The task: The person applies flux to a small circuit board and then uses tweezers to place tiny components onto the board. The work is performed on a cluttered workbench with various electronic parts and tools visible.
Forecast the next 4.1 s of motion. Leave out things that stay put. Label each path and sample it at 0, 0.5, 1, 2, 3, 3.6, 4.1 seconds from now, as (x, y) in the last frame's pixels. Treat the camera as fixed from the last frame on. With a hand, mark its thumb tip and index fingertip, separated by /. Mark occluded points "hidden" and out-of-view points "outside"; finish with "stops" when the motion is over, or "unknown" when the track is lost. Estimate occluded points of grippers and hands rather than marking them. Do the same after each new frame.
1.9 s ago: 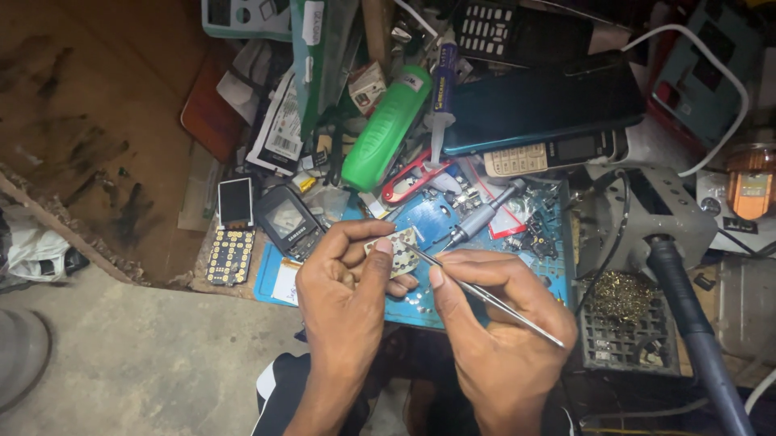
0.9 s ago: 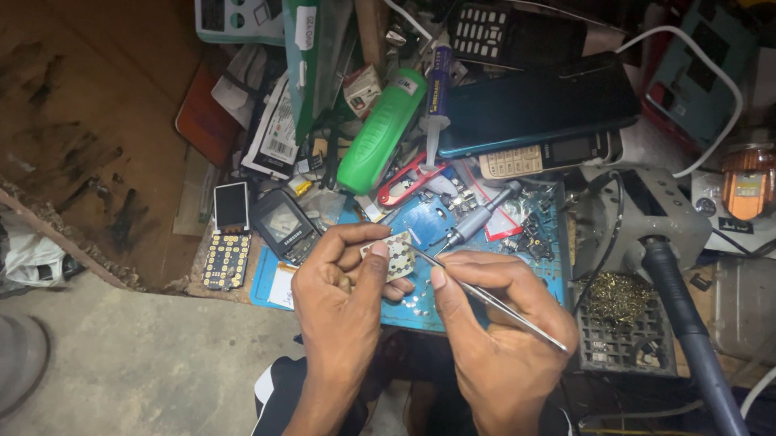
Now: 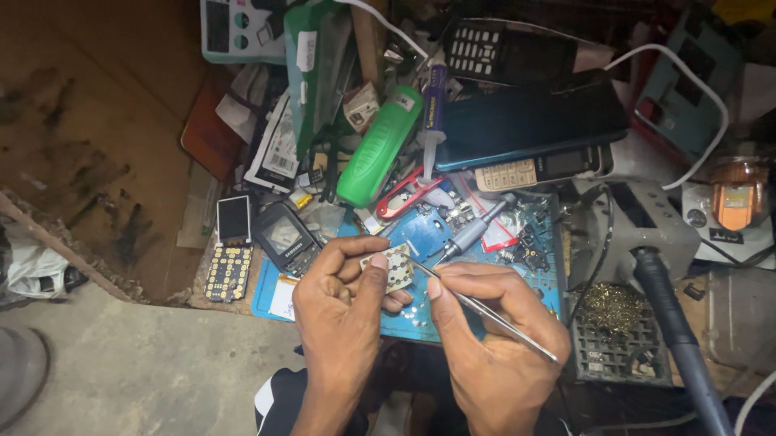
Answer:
right hand: (432, 289)/(445, 279) (430, 293)/(441, 284) (435, 290)/(448, 285) (445, 288)/(459, 287) stops

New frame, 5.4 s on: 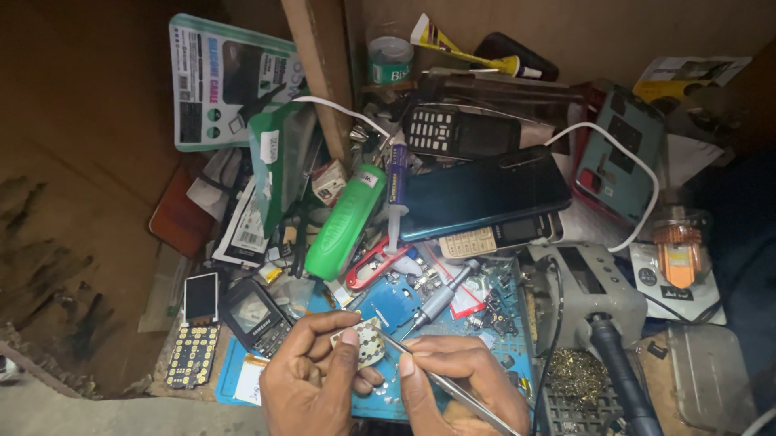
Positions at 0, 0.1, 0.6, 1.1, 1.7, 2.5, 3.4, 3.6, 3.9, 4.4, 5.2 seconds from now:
metal tweezers: (451, 385) (451, 386) (450, 385) (449, 384) (448, 388) (478, 388) (468, 384) stops
right hand: (407, 357)/(419, 362) (407, 357)/(419, 363) (406, 359)/(420, 361) (405, 361)/(418, 362) (403, 364)/(416, 365) (430, 385)/(437, 378) (424, 389)/(428, 379) (423, 391)/(425, 380) (423, 392)/(425, 381) (419, 391)/(423, 381) (422, 386)/(428, 381)

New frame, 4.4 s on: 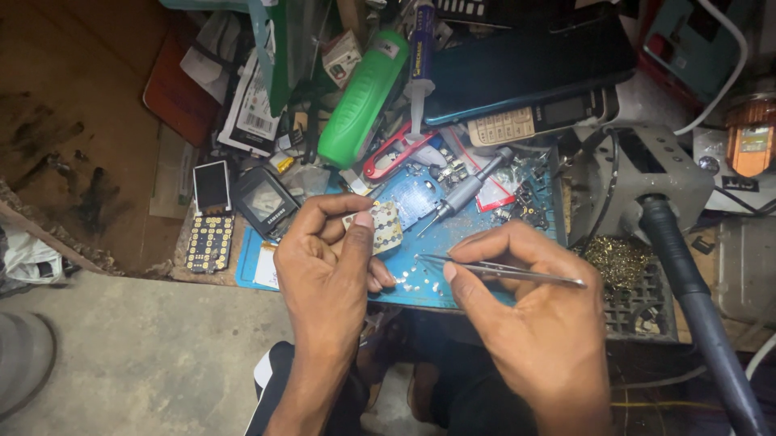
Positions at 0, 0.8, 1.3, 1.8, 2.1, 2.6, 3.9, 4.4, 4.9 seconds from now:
metal tweezers: (501, 270) (505, 269) (508, 267) (503, 268) (504, 268) (510, 269) (463, 266) (467, 260) (480, 265)
right hand: (450, 275)/(455, 264) (454, 270)/(461, 265) (456, 267)/(463, 261) (454, 271)/(460, 264) (455, 270)/(462, 263) (457, 267)/(464, 261) (420, 250)/(433, 241) (418, 250)/(434, 240) (427, 251)/(440, 243)

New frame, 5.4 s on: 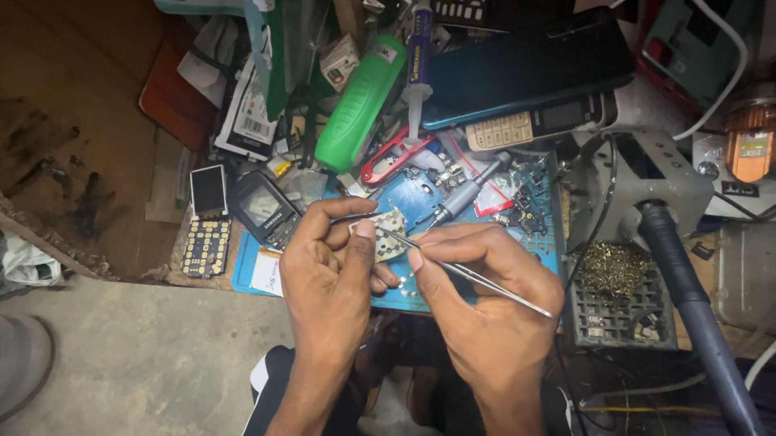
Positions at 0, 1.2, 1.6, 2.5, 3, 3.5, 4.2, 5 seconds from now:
metal tweezers: (466, 271) (469, 270) (479, 270) (470, 270) (465, 270) (468, 270) (467, 269) (486, 266)
right hand: (417, 259)/(429, 252) (421, 255)/(434, 249) (427, 254)/(440, 246) (423, 254)/(435, 248) (419, 253)/(432, 247) (421, 252)/(433, 248) (420, 253)/(432, 247) (437, 249)/(453, 244)

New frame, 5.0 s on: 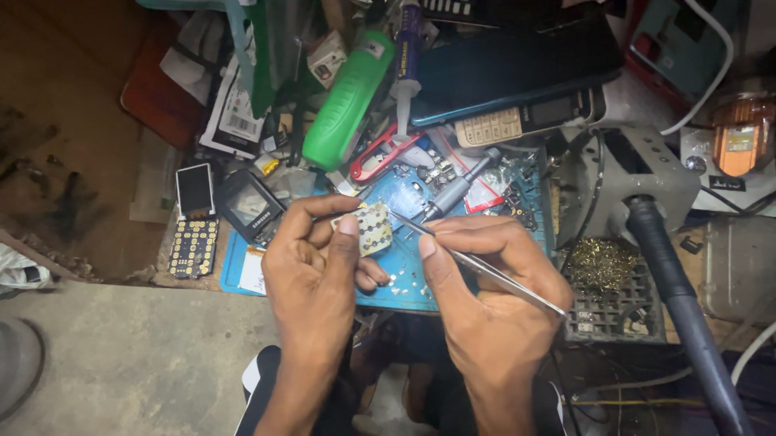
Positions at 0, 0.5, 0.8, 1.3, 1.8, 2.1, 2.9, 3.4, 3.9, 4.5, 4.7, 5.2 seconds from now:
metal tweezers: (478, 264) (476, 262) (491, 267) (489, 284) (483, 285) (484, 285) (486, 282) (490, 273) (474, 259) stops
left hand: (353, 219)/(354, 204) (348, 213)/(353, 204) (345, 213)/(345, 205) (348, 212)/(346, 208) (347, 213)/(345, 209) (347, 214)/(346, 210) (348, 215)/(346, 210) (351, 218)/(354, 200) (361, 223)/(361, 199) (362, 223)/(364, 200) (362, 223)/(364, 199) (368, 226)/(365, 199)
right hand: (428, 247)/(444, 241) (428, 247)/(444, 243) (438, 260)/(451, 257) (439, 288)/(443, 277) (437, 291)/(439, 280) (436, 291)/(441, 280) (440, 287)/(442, 276) (432, 264)/(447, 257) (423, 246)/(445, 237) (426, 242)/(441, 234) (426, 239)/(443, 232) (428, 235)/(446, 232)

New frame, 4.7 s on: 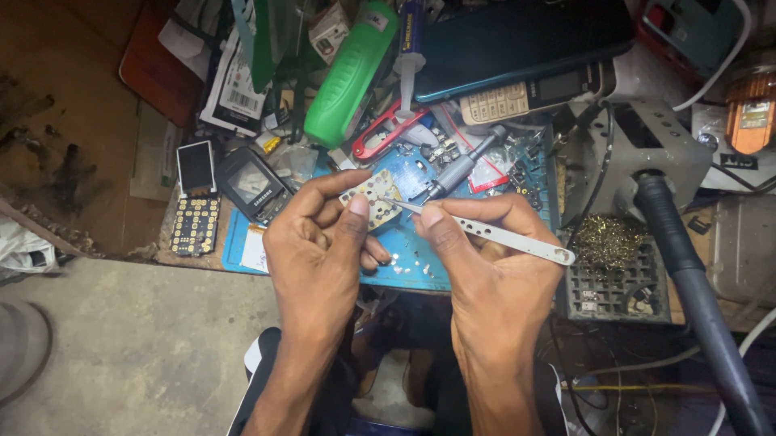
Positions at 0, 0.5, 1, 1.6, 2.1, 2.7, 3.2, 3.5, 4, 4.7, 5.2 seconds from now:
left hand: (364, 198)/(367, 175) (370, 201)/(368, 175) (378, 207)/(366, 174) stops

